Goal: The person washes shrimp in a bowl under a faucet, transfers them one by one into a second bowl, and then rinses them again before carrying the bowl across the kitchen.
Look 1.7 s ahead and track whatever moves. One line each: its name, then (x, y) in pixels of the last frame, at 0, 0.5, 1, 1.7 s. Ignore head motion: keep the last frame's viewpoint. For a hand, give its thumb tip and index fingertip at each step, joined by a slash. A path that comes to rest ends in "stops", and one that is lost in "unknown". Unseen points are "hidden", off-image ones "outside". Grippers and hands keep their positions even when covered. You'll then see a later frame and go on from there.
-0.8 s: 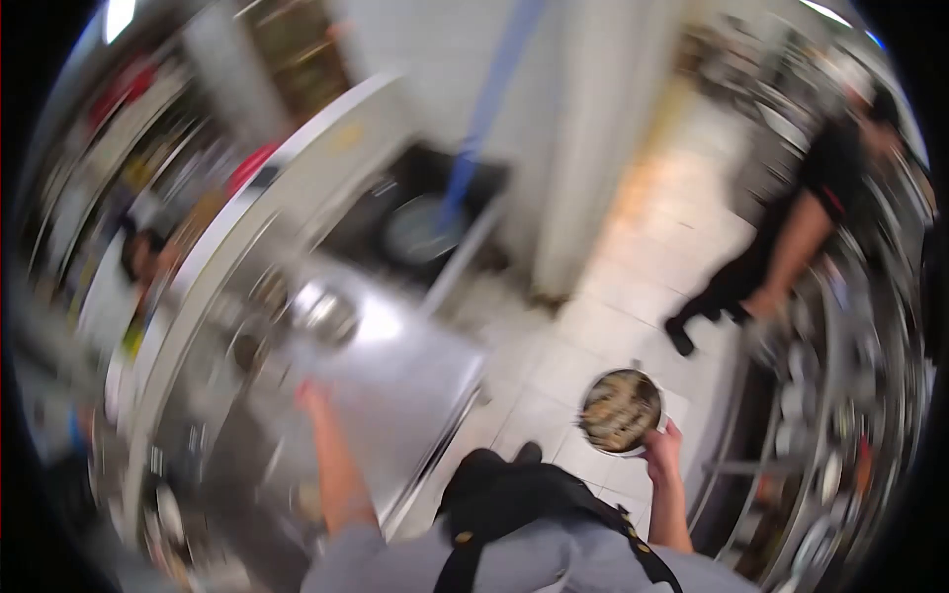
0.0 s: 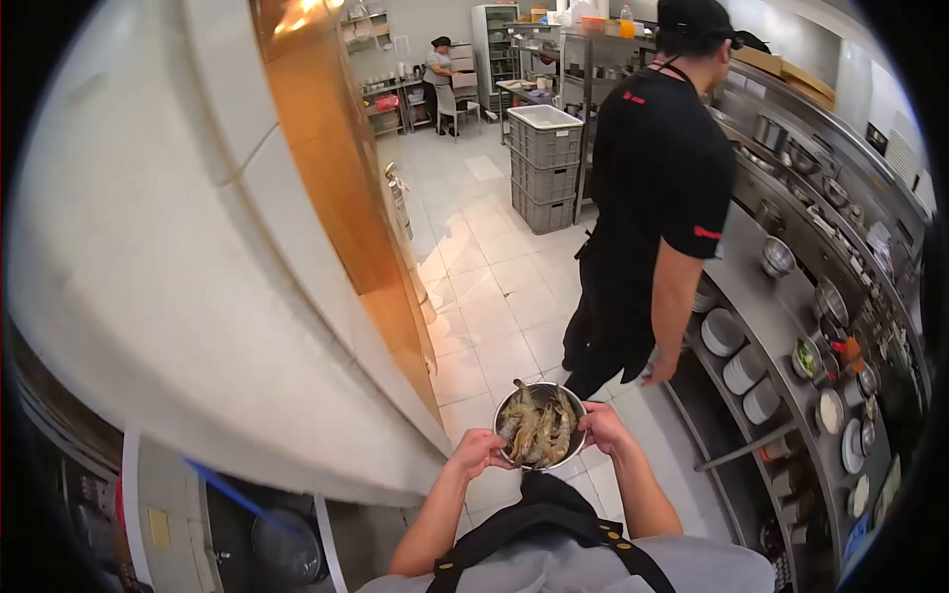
metal bowl of shrimp: (540, 425) (479, 259) (444, 170) (435, 155)
left hand: (504, 436)/(505, 439) (463, 267)/(461, 268) (434, 178)/(431, 181) (430, 158)/(429, 159)
right hand: (581, 422)/(565, 407) (500, 247)/(499, 252) (553, 296)/(557, 299) (494, 136)/(498, 139)

